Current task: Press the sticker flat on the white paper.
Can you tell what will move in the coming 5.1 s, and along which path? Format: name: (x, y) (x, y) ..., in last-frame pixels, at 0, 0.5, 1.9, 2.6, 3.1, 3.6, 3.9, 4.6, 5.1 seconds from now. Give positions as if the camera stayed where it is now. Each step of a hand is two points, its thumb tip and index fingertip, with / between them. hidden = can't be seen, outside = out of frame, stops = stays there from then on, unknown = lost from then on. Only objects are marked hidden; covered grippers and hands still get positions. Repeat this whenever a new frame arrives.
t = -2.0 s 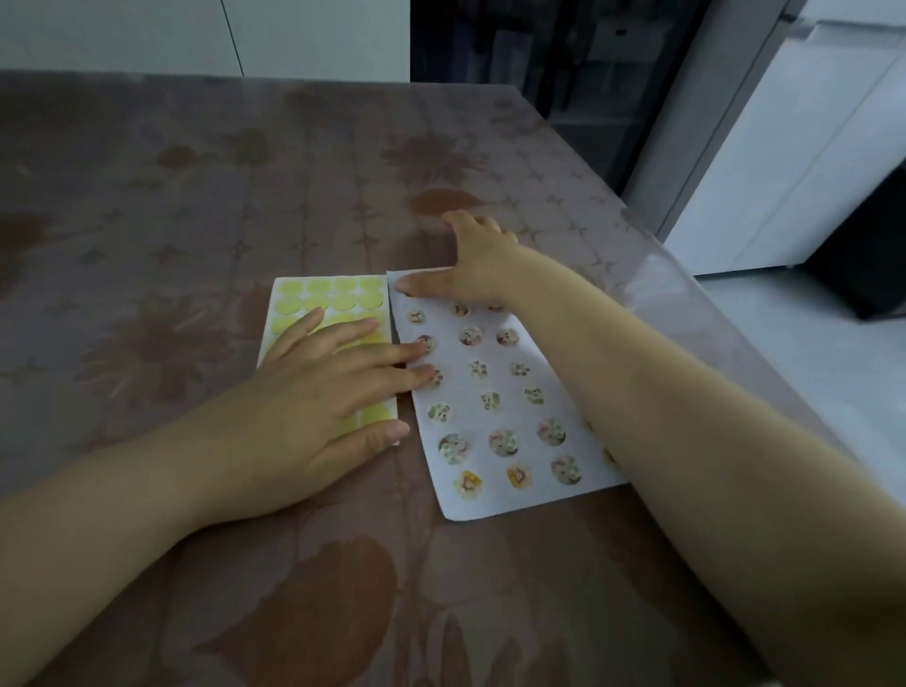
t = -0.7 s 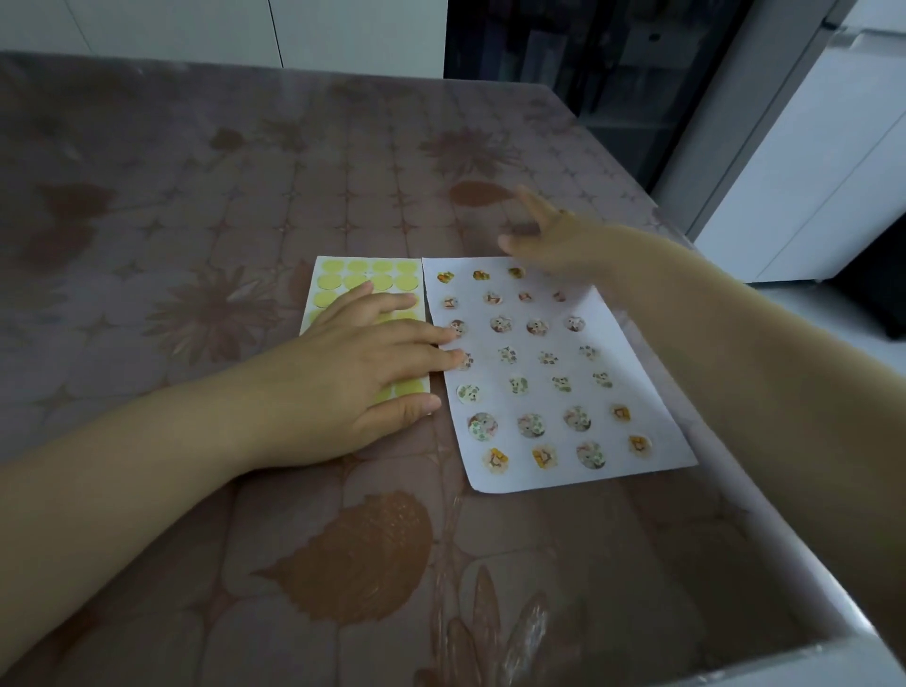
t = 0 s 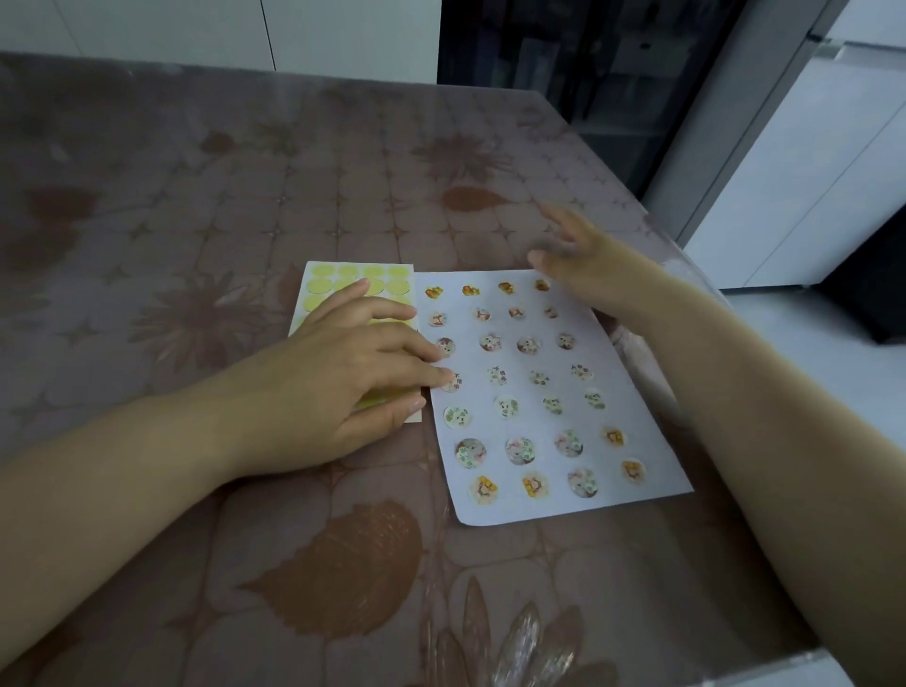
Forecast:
left hand: (423, 393)/(454, 375) (416, 356)/(429, 328) (426, 375)/(451, 342) (429, 372)/(450, 341) (426, 372)/(446, 337) (418, 381)/(431, 308) (418, 380)/(430, 313) stops
right hand: (524, 254)/(541, 200) (532, 271)/(556, 205) (461, 304)/(503, 227) (504, 305)/(540, 230) (543, 286)/(570, 222) (485, 296)/(512, 222) (422, 340)/(462, 230) (480, 335)/(514, 240) (506, 334)/(522, 229)

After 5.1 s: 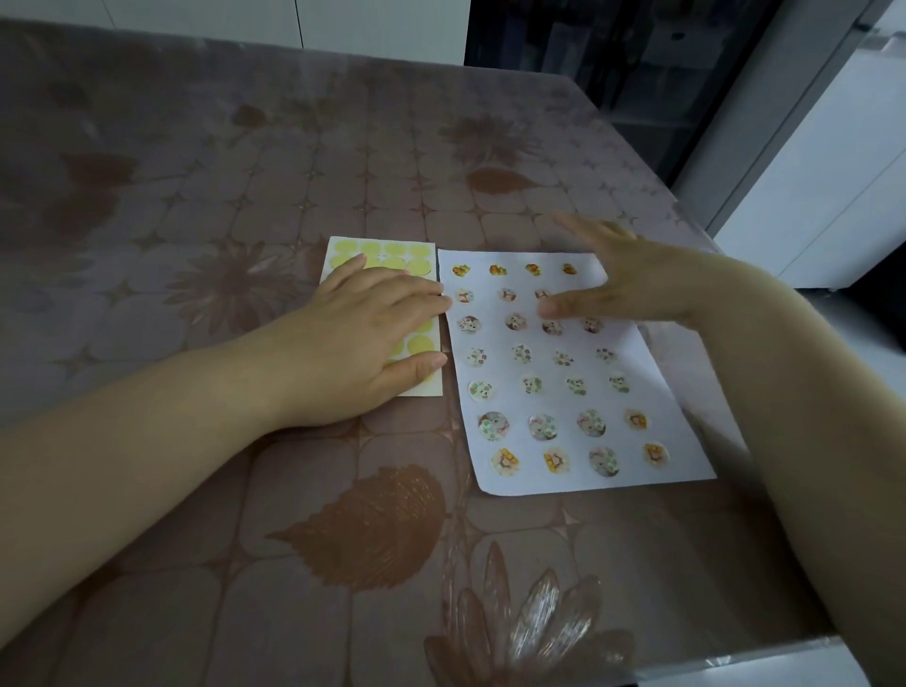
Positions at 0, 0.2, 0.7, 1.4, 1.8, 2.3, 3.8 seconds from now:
left hand: (444, 352)/(458, 292) (445, 352)/(459, 294) (444, 351)/(457, 292) (450, 353)/(448, 335) (445, 348)/(450, 337) (442, 346)/(452, 335) (433, 341)/(458, 347)
right hand: (533, 312)/(551, 211) (538, 322)/(563, 225) (576, 300)/(582, 222) (448, 357)/(477, 233) (508, 349)/(537, 222) (525, 351)/(532, 238) (498, 371)/(493, 248)

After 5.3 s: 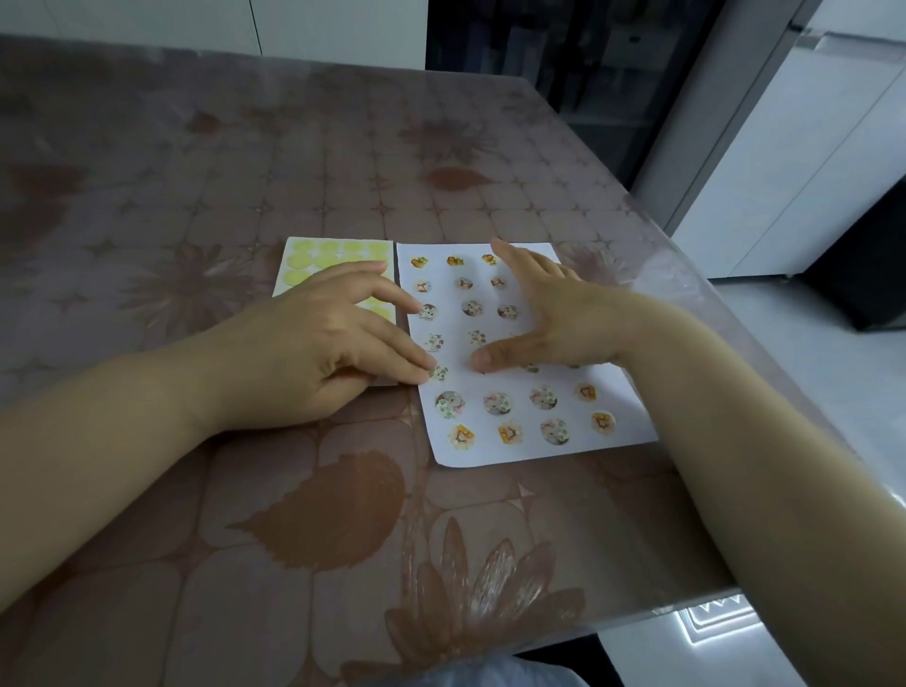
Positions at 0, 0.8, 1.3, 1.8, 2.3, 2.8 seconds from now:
right hand: (466, 364)/(490, 235) (522, 379)/(515, 251) (551, 365)/(546, 257) (428, 400)/(441, 252) (455, 381)/(470, 239) (492, 413)/(474, 265)

